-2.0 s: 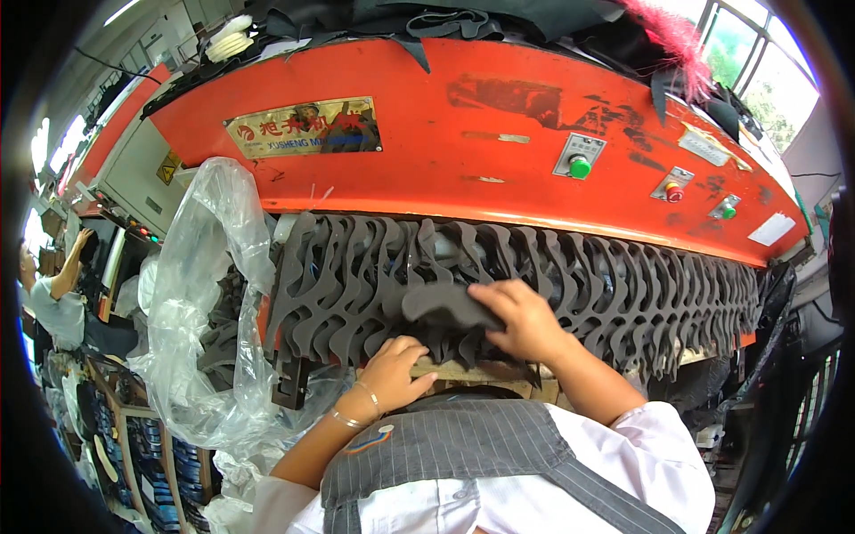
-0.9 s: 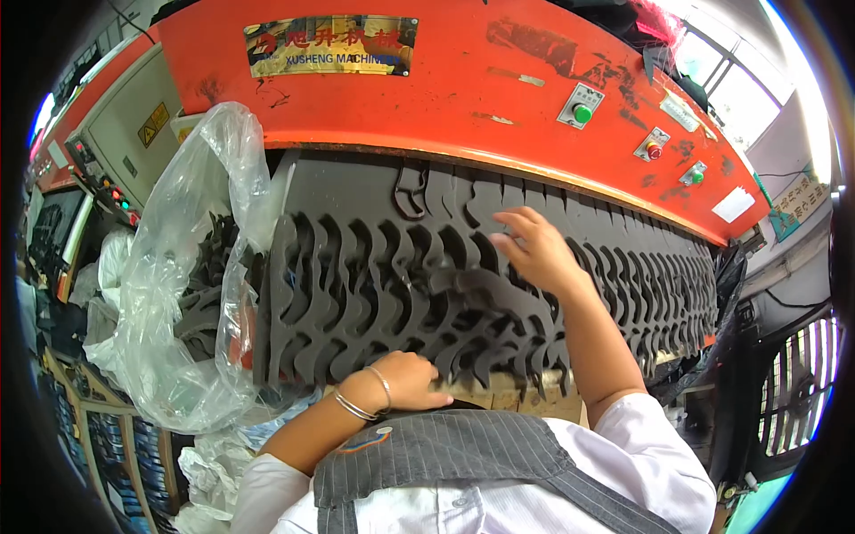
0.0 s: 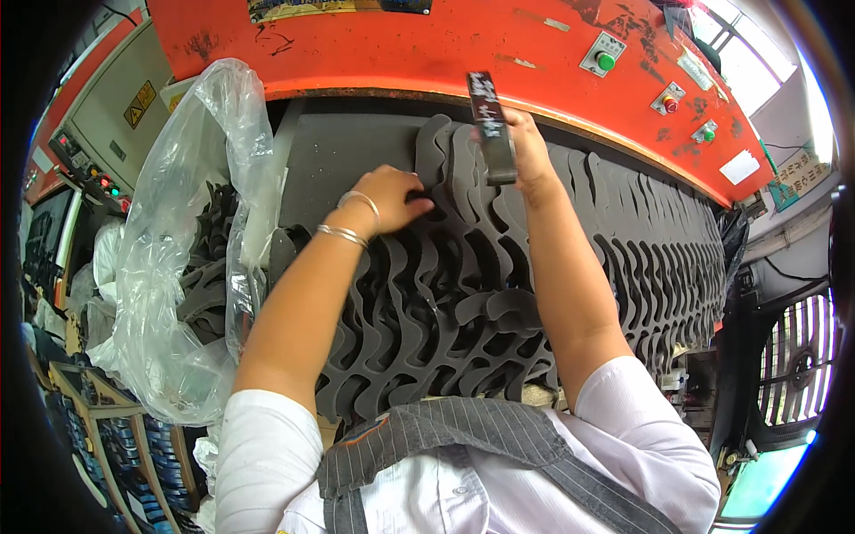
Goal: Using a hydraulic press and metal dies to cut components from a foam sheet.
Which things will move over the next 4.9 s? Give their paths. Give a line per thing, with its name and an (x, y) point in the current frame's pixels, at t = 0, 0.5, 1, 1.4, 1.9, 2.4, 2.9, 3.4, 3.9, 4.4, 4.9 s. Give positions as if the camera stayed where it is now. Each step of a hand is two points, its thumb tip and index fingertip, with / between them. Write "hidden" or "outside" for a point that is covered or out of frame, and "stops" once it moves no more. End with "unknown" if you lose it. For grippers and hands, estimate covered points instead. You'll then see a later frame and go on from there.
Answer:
curved metal cutting die: (490, 127) (407, 140) (423, 136) (437, 147) hidden hidden hidden hidden (419, 197) (419, 207) (370, 198)
large perforated gray foam sheet: (508, 254) (508, 254) (508, 254) (508, 254) (508, 254) (508, 254) (512, 248) (525, 251) (507, 274) stops
sliding press tray with cutting board: (537, 395) (537, 395) (537, 395) (537, 395) (537, 395) (537, 395) (475, 399) (465, 393) (490, 434) stops
left hand: (426, 204)/(414, 189) (384, 149)/(376, 139) (402, 142)/(395, 128) (537, 134)/(530, 126) (686, 184)/(669, 186) (518, 394)/(492, 387) (471, 427)/(458, 407) (461, 408)/(445, 387) (433, 270)/(423, 262) (424, 269)/(401, 233) (336, 198)/(331, 182)
right hand: (485, 127)/(470, 118) (403, 199)/(414, 149) (421, 203)/(424, 163) (700, 134)/(707, 117) (756, 177)/(755, 192) (748, 217)/(751, 205) (484, 426)/(502, 408) (464, 402)/(484, 382) (449, 242)/(444, 225) (426, 209)/(420, 210) (362, 228)/(363, 216)

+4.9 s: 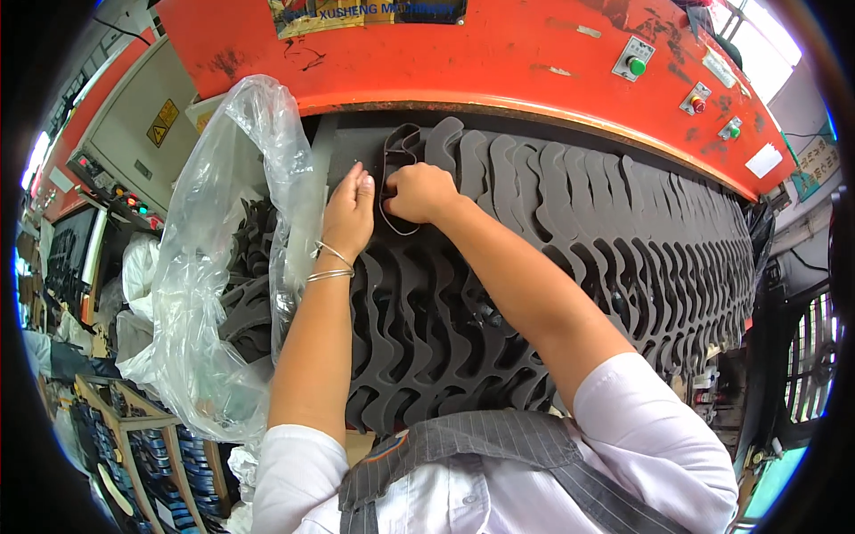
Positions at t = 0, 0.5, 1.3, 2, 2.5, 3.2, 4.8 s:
curved metal cutting die: (399, 178) (397, 172) (442, 183) hidden hidden hidden (392, 171)
large perforated gray foam sheet: (521, 260) (521, 260) (521, 260) (521, 260) (521, 260) (546, 224) (530, 231)
left hand: (368, 179)/(362, 166) (383, 191)/(374, 168) (629, 172)/(621, 168) (647, 292)/(618, 307) (548, 368)/(526, 363) (515, 354)/(498, 347) (370, 223)/(370, 194)
right hand: (393, 205)/(394, 195) (400, 246)/(404, 198) (730, 142)/(738, 131) (764, 159)/(765, 172) (734, 166)/(737, 162) (520, 363)/(537, 342) (411, 222)/(412, 219)

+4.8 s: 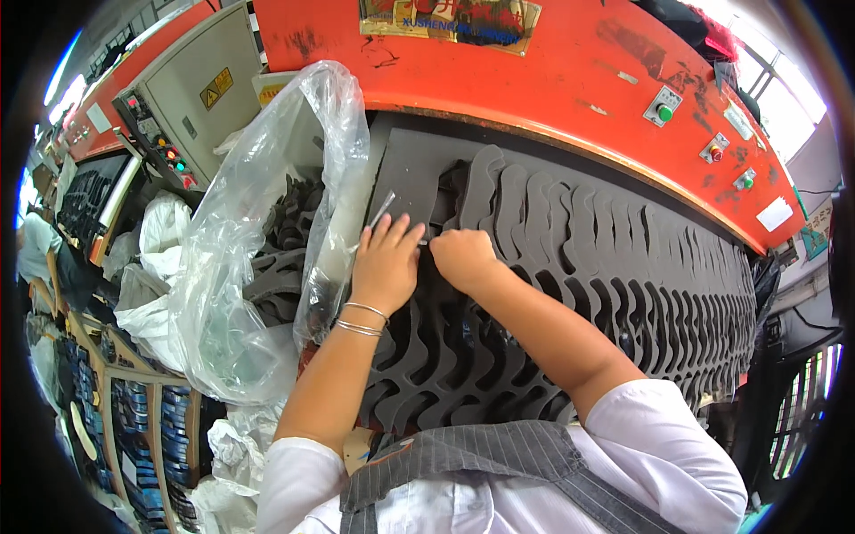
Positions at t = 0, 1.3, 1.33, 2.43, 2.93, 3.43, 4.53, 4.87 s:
curved metal cutting die: (445, 211) (388, 302) (382, 310) (436, 162) hidden hidden hidden hidden
large perforated gray foam sheet: (548, 280) (548, 280) (548, 280) (548, 280) (548, 280) (548, 280) (548, 280) (565, 295)
sliding press tray with cutting board: hidden hidden hidden hidden hidden hidden (597, 416) (535, 427)
thick stack of curved foam cutouts: hidden (354, 273) (350, 280) (380, 204) (489, 183) (734, 226) (560, 369) (535, 386)
left hand: (413, 253)/(418, 227) (386, 359)/(386, 293) (380, 370)/(382, 307) (391, 204)/(392, 198) (524, 226)/(505, 194) (722, 258)/(720, 217) (553, 413)/(532, 393) (529, 417)/(509, 394)
right hand: (449, 259)/(449, 256) (424, 388)/(401, 339) (424, 396)/(399, 351) (416, 238)/(416, 188) (631, 193)/(651, 135) (795, 231)/(786, 244) (653, 361)/(667, 359) (533, 429)/(549, 409)

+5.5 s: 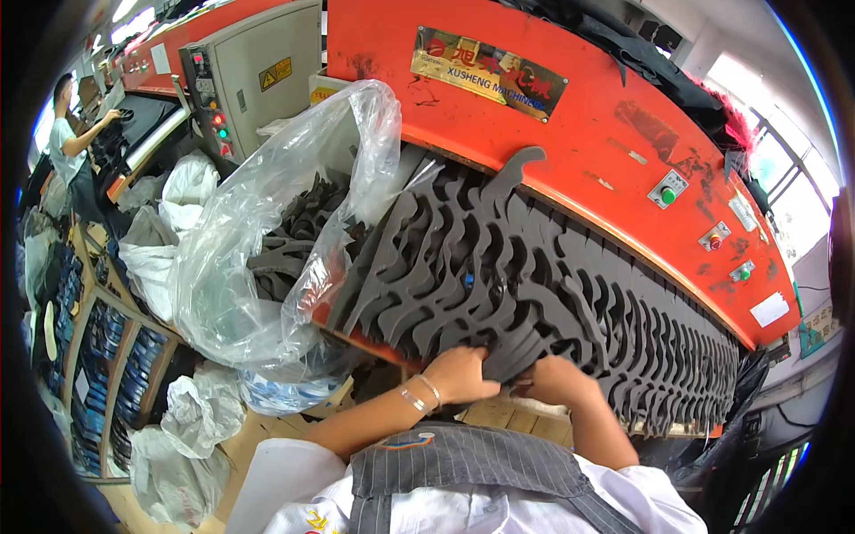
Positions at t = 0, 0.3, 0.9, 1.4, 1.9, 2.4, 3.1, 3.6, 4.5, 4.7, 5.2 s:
large perforated gray foam sheet: (541, 300) (529, 250) (525, 262) (531, 271) (542, 258) (556, 257) (583, 276) (582, 263) (573, 277) (525, 295) (525, 295)
sliding press tray with cutting board: (508, 395) (481, 411) stops
small stack of curved foam cutouts: (552, 310) (552, 310) (552, 310) (552, 310) (552, 310) (552, 310) (552, 310) (552, 310) (552, 310) (552, 310) (720, 392)
thick stack of curved foam cutouts: (509, 355) (438, 266) (536, 254) (552, 277) (546, 281) (550, 279) (569, 290) (557, 290) (539, 297) (545, 299) (692, 352)
left hand: (491, 388)/(480, 363) (443, 313)/(447, 280) (393, 236)/(401, 237) (392, 225)/(390, 207) (390, 199)/(389, 180) (405, 185)/(404, 168) (441, 194)/(435, 176) (424, 160)/(417, 147) (382, 232)/(382, 219) (348, 242)/(345, 206) (579, 382)/(543, 339)
right hand: (512, 394)/(519, 380) (417, 290)/(415, 251) (532, 241)/(533, 235) (552, 265)/(550, 260) (554, 266)/(549, 263) (556, 266)/(550, 263) (569, 278)/(562, 277) (560, 277)/(553, 273) (536, 333)/(565, 282) (542, 329)/(566, 283) (677, 369)/(691, 343)

